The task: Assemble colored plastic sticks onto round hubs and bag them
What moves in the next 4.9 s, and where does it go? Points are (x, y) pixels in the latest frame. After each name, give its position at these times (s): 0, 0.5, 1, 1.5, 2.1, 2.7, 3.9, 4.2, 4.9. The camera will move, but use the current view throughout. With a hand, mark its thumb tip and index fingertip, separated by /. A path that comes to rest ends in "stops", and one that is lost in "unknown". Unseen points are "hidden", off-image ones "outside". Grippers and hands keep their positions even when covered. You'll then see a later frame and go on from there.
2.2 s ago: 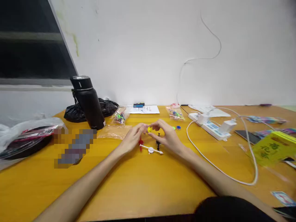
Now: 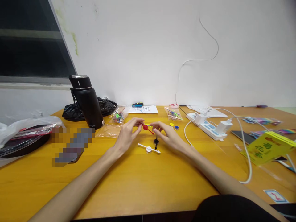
red round hub: (145, 127) (149, 129) (151, 128) (151, 130) (149, 133) (144, 130) (136, 127) (137, 128) (140, 129)
red plastic stick: (148, 129) (148, 126) (151, 125) (151, 128) (151, 131) (155, 122) (150, 122) (150, 124) (149, 125)
left hand: (142, 126)/(145, 122) (148, 127)/(144, 118) (151, 131)/(154, 125) (151, 129)/(151, 131) (150, 134)/(148, 138) (145, 129)/(146, 130) (137, 123)/(137, 123) (138, 124)/(138, 124) (142, 123)/(142, 125)
right hand: (155, 129)/(151, 126) (151, 132)/(148, 127) (153, 133)/(150, 127) (154, 129)/(149, 128) (152, 130)/(152, 136) (158, 124)/(156, 123) (155, 122)/(153, 122) stops

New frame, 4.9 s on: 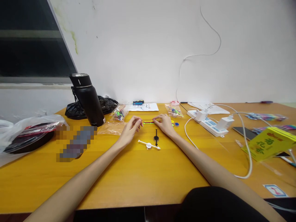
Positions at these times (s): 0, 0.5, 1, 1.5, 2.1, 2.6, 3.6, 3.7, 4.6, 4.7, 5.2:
red round hub: (140, 125) (145, 125) (159, 117) (186, 111) (178, 121) stops
white round hub: (148, 146) (148, 146) (148, 146) (149, 145) (149, 144) (149, 144) (150, 127) (151, 127) (150, 130) (150, 131) (149, 133)
white plastic stick: (149, 145) (149, 145) (149, 145) (153, 145) (150, 147) (150, 146) (152, 127) (152, 127) (152, 128) stops
left hand: (142, 120)/(142, 122) (144, 122)/(147, 125) (150, 132)/(151, 134) (152, 140)/(151, 142) (152, 145)/(152, 146) (151, 140)/(152, 142) (150, 127)/(148, 124) (153, 131)/(155, 128) (153, 129)/(152, 135) (153, 130)/(153, 137) (151, 135)/(153, 138)
right hand: (154, 120)/(153, 121) (145, 130)/(141, 124) (161, 121)/(158, 116) (183, 108)/(185, 113) (180, 122)/(179, 121) (178, 114)/(175, 113) (153, 130)/(148, 124) (152, 131)/(148, 124) (154, 126)/(150, 129) (154, 127)/(150, 130) (152, 130)/(150, 134)

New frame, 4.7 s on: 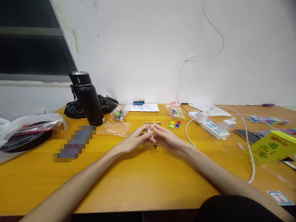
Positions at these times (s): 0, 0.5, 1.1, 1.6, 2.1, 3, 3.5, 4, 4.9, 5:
white round hub: (150, 133) (149, 134) (148, 134) (146, 129) (143, 130) (140, 125) (138, 124) (134, 122) (140, 126) (141, 126)
white plastic stick: (152, 129) (151, 131) (150, 130) (153, 126) (151, 124) stops
left hand: (153, 132)/(153, 139) (151, 137)/(153, 140) (150, 137)/(150, 136) (150, 129)/(148, 133) (149, 128)/(147, 129) (145, 121)/(140, 128) (142, 119)/(139, 125) (137, 118)/(136, 121) (143, 125)/(140, 124) (144, 125)/(140, 124)
right hand: (154, 128)/(150, 131) (152, 131)/(150, 135) (151, 138)/(149, 133) (153, 132)/(152, 129) (154, 130)/(151, 125) (157, 127)/(157, 126) (161, 124)/(159, 124) (161, 123)/(160, 124) (158, 125)/(157, 124) (158, 124)/(157, 123)

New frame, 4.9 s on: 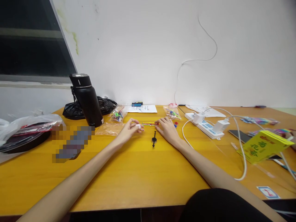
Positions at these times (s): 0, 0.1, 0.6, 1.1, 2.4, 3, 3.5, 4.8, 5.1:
white round hub: (139, 126) (140, 127) (146, 127) (148, 129) (161, 127) hidden hidden (171, 131) (171, 131)
black round hub: (154, 139) (154, 139) (154, 139) (154, 139) (151, 138) (150, 133) (149, 129) (148, 136) (148, 137)
black plastic stick: (154, 139) (154, 139) (154, 139) (154, 139) (153, 138) (150, 133) (151, 130) (152, 133) (151, 133)
left hand: (142, 125)/(138, 124) (142, 125)/(139, 125) (146, 128)/(146, 126) (148, 130)/(147, 129) (152, 141)/(155, 138) (151, 136)/(151, 133) (150, 132)/(149, 129) (152, 135)/(150, 135) (152, 136)/(149, 136)
right hand: (156, 126)/(155, 125) (156, 125)/(155, 124) (150, 131)/(147, 126) (149, 133)/(147, 128) (160, 128)/(156, 128) (158, 132)/(150, 128) (152, 132)/(149, 125) (152, 132)/(149, 134) (151, 132)/(150, 136)

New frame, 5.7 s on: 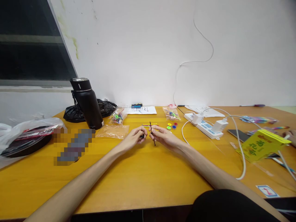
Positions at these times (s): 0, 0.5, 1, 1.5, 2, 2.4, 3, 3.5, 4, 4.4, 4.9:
black round hub: (142, 136) (141, 131) (138, 130) (140, 132) (141, 134) (142, 135) (146, 134) (181, 116) (179, 122) (177, 127) (175, 132)
black plastic stick: (152, 133) (149, 131) (149, 126) (149, 122) (151, 122) (149, 125) stops
left hand: (146, 131)/(146, 136) (148, 130)/(145, 134) (143, 124)/(140, 130) (147, 131)/(145, 132) (142, 140)/(146, 135) (144, 138)/(147, 135) (146, 141)/(149, 133) (147, 142)/(149, 136) (146, 141)/(149, 136) (145, 138)/(148, 140) (145, 139)/(147, 144)
right hand: (152, 130)/(150, 133) (151, 132)/(150, 133) (156, 127)/(154, 126) (159, 124)/(157, 124) (161, 123)/(160, 123) (156, 128)/(156, 129) (145, 138)/(142, 132) (178, 118)/(179, 116) unknown

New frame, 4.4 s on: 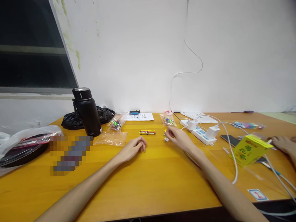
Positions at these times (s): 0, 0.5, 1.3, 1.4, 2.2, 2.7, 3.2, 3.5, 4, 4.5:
red round hub: (171, 130) (171, 130) (171, 130) (171, 130) (164, 127) (142, 139) (144, 139) stops
red plastic stick: (148, 133) (148, 133) (148, 133) (148, 133) (148, 133) (148, 133) (148, 133) (148, 133) (148, 132) (152, 125)
left hand: (142, 145)/(145, 146) (142, 145)/(144, 150) (142, 145)/(143, 150) (142, 145)/(143, 150) (145, 140)/(146, 139) (146, 139)/(144, 138) stops
right hand: (165, 134)/(168, 137) (150, 153)/(153, 156) (176, 128)/(171, 126) (177, 130)/(170, 127) (163, 131)/(161, 128) (146, 139)/(141, 134) (156, 132)/(154, 133) (156, 132)/(154, 133) (156, 133)/(155, 134) (157, 129)/(157, 130)

